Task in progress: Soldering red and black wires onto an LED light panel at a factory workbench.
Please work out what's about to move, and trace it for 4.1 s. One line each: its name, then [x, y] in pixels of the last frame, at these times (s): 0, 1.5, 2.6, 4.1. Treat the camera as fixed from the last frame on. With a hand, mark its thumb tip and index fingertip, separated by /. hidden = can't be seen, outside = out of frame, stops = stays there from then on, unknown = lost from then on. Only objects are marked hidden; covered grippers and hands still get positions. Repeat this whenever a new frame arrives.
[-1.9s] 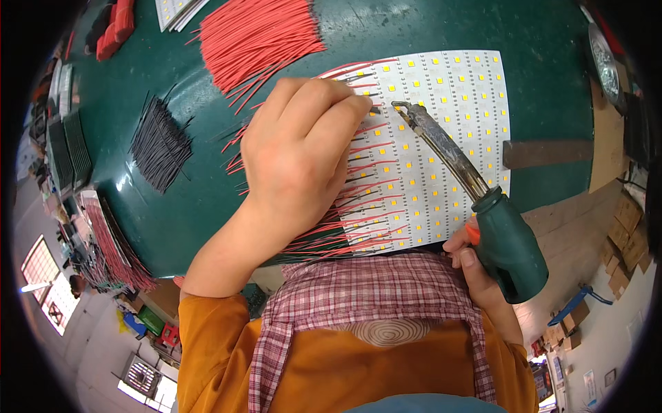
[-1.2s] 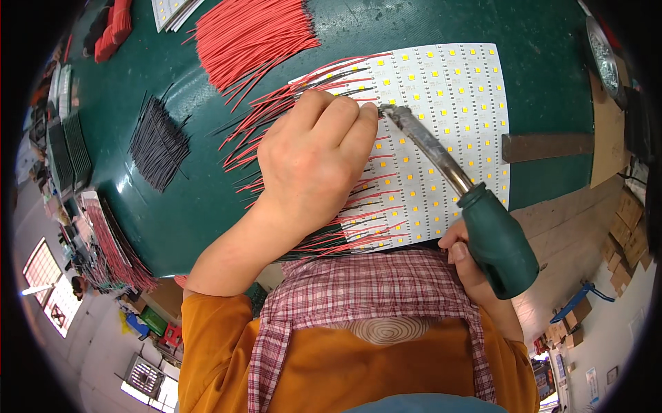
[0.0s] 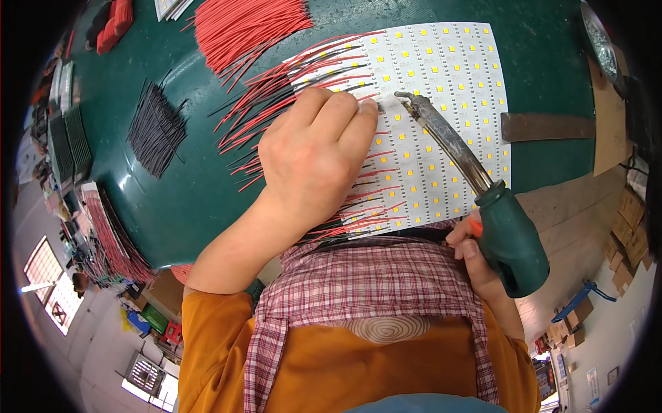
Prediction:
green-handled soldering gun: [498, 206] [483, 201] [482, 208] [478, 207]
right hand: [455, 241]/[453, 233] [448, 233]/[451, 217] [449, 240]/[449, 227] [450, 237]/[451, 226]

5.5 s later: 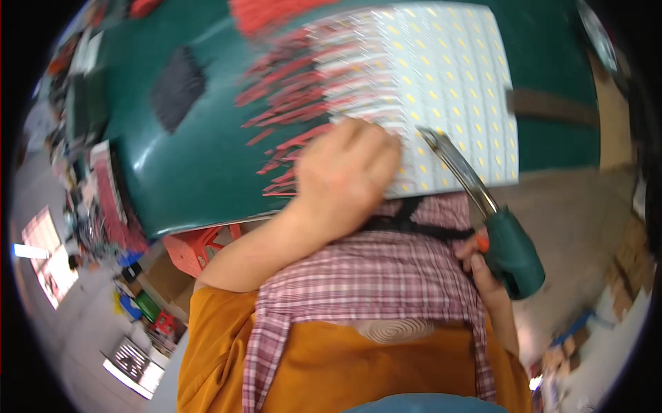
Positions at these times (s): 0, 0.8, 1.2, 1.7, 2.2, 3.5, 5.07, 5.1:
green-handled soldering gun: [502, 227] [508, 210] [507, 215] [508, 218] [507, 227] [499, 252] [486, 264] [486, 264]
small bunch of black wires: hidden hidden hidden [181, 44] hidden [406, 160] [413, 183] [413, 183]
left hand: [382, 156]/[396, 140] [190, 58]/[188, 58] [194, 52]/[193, 44] [179, 49]/[175, 45] [268, 88]/[291, 71] [386, 170]/[400, 155] [389, 195]/[403, 181] [389, 195]/[403, 181]
right hand: [468, 255]/[466, 247] [476, 247]/[483, 218] [474, 249]/[479, 226] [471, 251]/[475, 230] [470, 257]/[471, 243] [466, 273]/[468, 261] [462, 277]/[466, 269] [462, 277]/[468, 267]

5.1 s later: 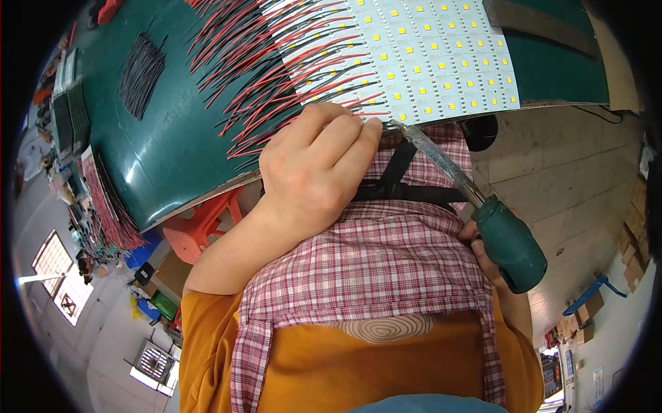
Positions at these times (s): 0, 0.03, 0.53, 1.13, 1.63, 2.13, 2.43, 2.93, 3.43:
green-handled soldering gun: [492, 217] [492, 217] [506, 206] [513, 217] [501, 230] [511, 221] [510, 194] [514, 72] [511, 102]
small bunch of black wires: [384, 124] [383, 124] hidden hidden [387, 134] [374, 70] [364, 33] outside outside
left hand: [357, 143]/[370, 122] [358, 143]/[370, 122] [362, 143]/[370, 123] [359, 157]/[377, 134] [360, 151]/[375, 127] [360, 148]/[374, 125] [344, 133]/[352, 115] outside [329, 4]/outside
right hand: [466, 234]/[470, 224] [467, 235]/[473, 222] [477, 231]/[472, 216] [483, 231]/[482, 222] [471, 243]/[481, 232] [476, 244]/[477, 233] [482, 224]/[479, 202] [483, 128]/[478, 96] [474, 154]/[466, 134]

